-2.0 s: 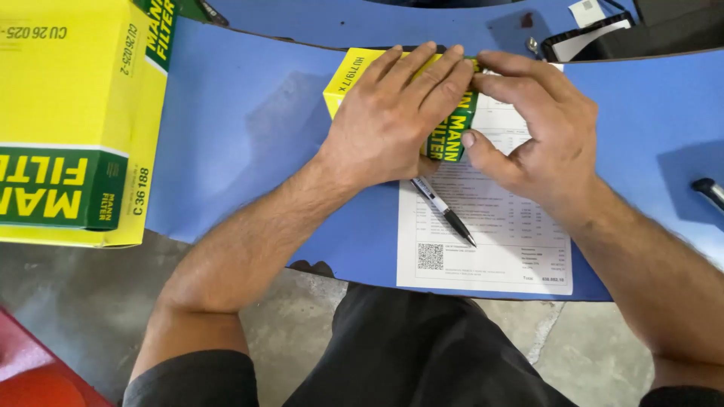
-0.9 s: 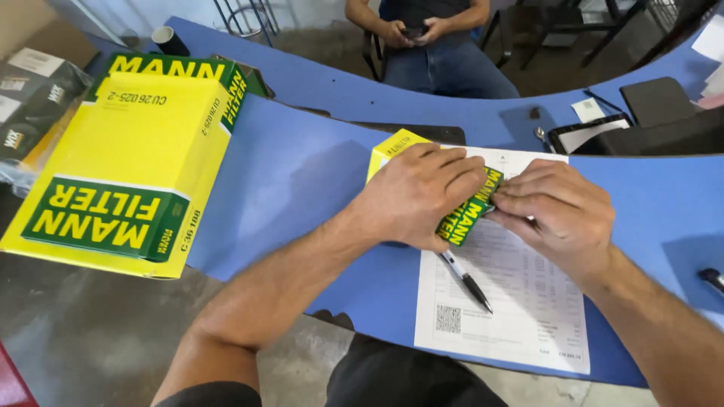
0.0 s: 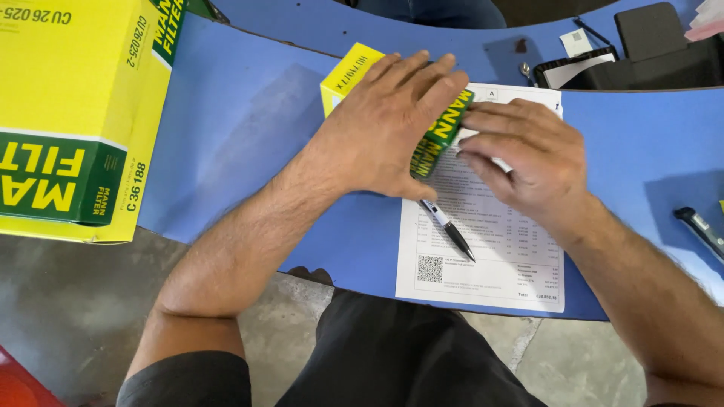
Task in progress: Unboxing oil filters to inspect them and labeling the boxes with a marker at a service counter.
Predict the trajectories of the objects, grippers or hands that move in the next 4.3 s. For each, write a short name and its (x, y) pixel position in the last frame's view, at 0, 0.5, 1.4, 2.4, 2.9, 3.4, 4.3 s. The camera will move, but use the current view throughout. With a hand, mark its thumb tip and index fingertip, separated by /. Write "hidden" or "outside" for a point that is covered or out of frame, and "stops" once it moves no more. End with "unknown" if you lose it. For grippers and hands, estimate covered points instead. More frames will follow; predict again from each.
yellow-green HU 719/7x filter box: (394, 107) (374, 114) (378, 114) (371, 107) (370, 108) (368, 104) (423, 86)
left hand: (429, 205)/(460, 82) (434, 202)/(417, 121) (411, 159)/(425, 120) (408, 180)/(419, 111) (411, 185)/(421, 108) (392, 176)/(424, 96) (461, 143)/(440, 44)
right hand: (456, 152)/(463, 145) (442, 151)/(448, 168) (430, 165)/(440, 171) (441, 150)/(436, 157) (419, 152)/(422, 156) (430, 196)/(420, 164) (430, 162)/(497, 76)

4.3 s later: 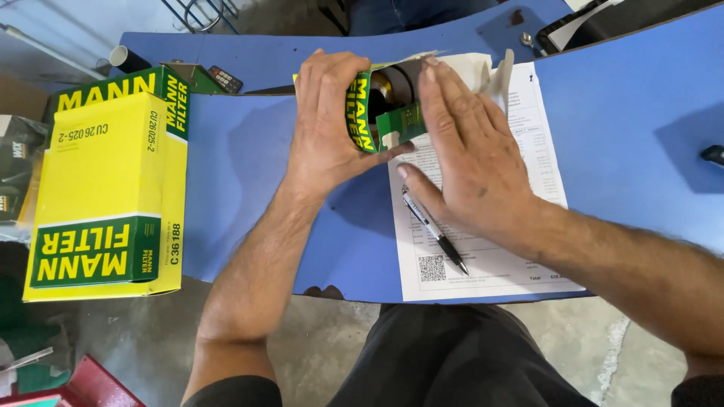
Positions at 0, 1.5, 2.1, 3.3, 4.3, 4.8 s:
yellow-green HU 719/7x filter box: (356, 107) (349, 116) (337, 172) (283, 175) stops
orange pleated oil filter: (385, 90) (410, 118) (525, 59) (364, 130) (385, 123) (432, 105)
black rubber O-ring: hidden hidden (622, 46) (435, 180) (441, 191) (509, 196)
left hand: (414, 145)/(369, 65) (398, 157)/(377, 72) (385, 220)/(380, 151) (391, 158)/(350, 76) (361, 170)/(348, 59) (345, 115)/(336, 80)
right hand: (402, 167)/(428, 77) (467, 140)/(461, 127) outside (448, 173)/(453, 161) (421, 155)/(442, 124) (479, 124)/(486, 165)

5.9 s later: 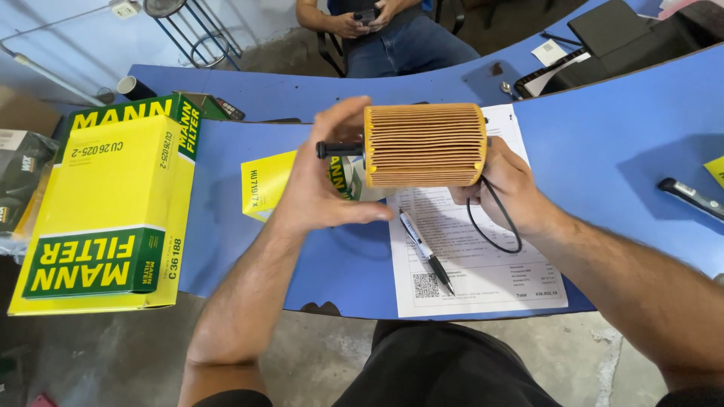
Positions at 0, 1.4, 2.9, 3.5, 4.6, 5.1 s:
yellow-green HU 719/7x filter box: (294, 185) (294, 185) (294, 185) (294, 185) (303, 182) (352, 168)
orange pleated oil filter: (425, 145) (399, 173) (407, 183) (416, 195) (452, 112) (450, 131)
black rubber O-ring: (494, 215) (451, 93) (404, 170) (410, 181) (484, 95) (502, 112)
left hand: (393, 218)/(359, 98) (410, 213)/(384, 116) (393, 225)/(396, 147) (390, 221)/(414, 150) (348, 211)/(333, 138) (398, 215)/(354, 142)
right hand: (462, 151)/(462, 191) (508, 122)/(504, 129) (431, 229)/(450, 165) (425, 232)/(462, 185) (496, 113)/(490, 71) (522, 137)/(495, 113)

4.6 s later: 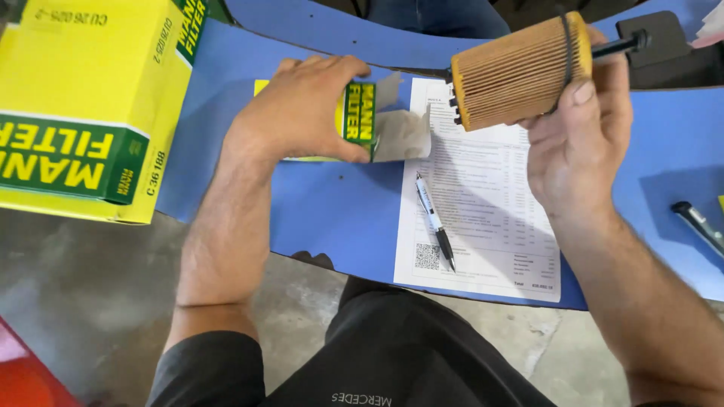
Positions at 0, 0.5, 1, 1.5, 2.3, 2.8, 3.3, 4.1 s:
yellow-green HU 719/7x filter box: (319, 119) (391, 113) (397, 135) (407, 118) (436, 119) (443, 134) (416, 103) (424, 103)
orange pleated oil filter: (520, 75) (518, 94) (471, 125) (449, 111) (430, 118) hidden hidden hidden
black rubber O-ring: (566, 62) (585, 86) (503, 109) (420, 106) hidden hidden hidden hidden
left hand: (363, 162)/(364, 75) (426, 178)/(402, 81) (399, 100)/(428, 94) (368, 83)/(407, 65) (385, 133)/(385, 53) (421, 153)/(398, 83) (418, 139)/(407, 131) (433, 162)/(424, 54)
right hand: (579, 86)/(577, 36) (597, 120)/(577, 85) (534, 179)/(546, 52) (426, 158)/(469, 82) (480, 113)/(579, 19) (475, 135)/(476, 117) (420, 158)/(437, 142) (601, 140)/(633, 96)

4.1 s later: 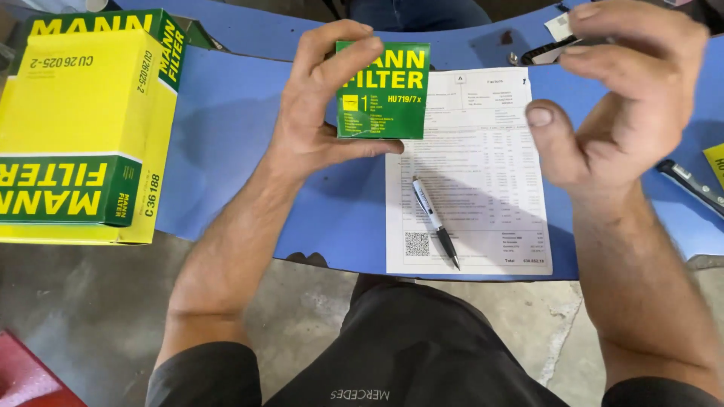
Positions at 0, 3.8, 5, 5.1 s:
yellow-green HU 719/7x filter box: (381, 93) hidden (687, 371) (665, 374)
small yellow-green HU 815/2x filter box: (715, 164) outside outside outside
right hand: (543, 104)/(570, 58) outside outside outside

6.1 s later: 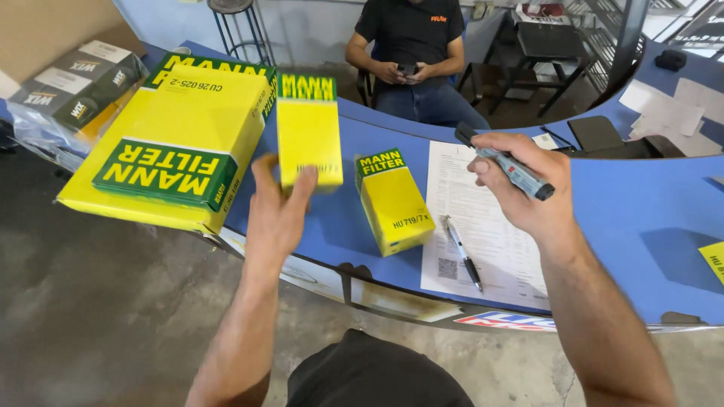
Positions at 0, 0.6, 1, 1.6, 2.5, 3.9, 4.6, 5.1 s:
yellow-green HU 719/7x filter box: (394, 201) (394, 201) (394, 201) (388, 176) stops
yellow-green HU 719/7x filter box: (309, 130) (362, 218) stops
grey and black marker: (507, 163) (451, 141) (502, 155) (431, 158) (430, 161) (428, 158) (433, 152) (434, 151)
black marker cap: (467, 135) (397, 132) (415, 143) (393, 131) stops
left hand: (318, 168)/(285, 163) (380, 175)/(371, 103) (412, 153)/(401, 149) (402, 154)/(387, 144) stops
right hand: (476, 159)/(474, 141) (434, 138)/(423, 123) (472, 149)/(469, 145) (399, 173)/(400, 160) (401, 178)/(404, 166) (401, 171)/(404, 164) (406, 166)/(409, 159) (407, 164)/(411, 159)

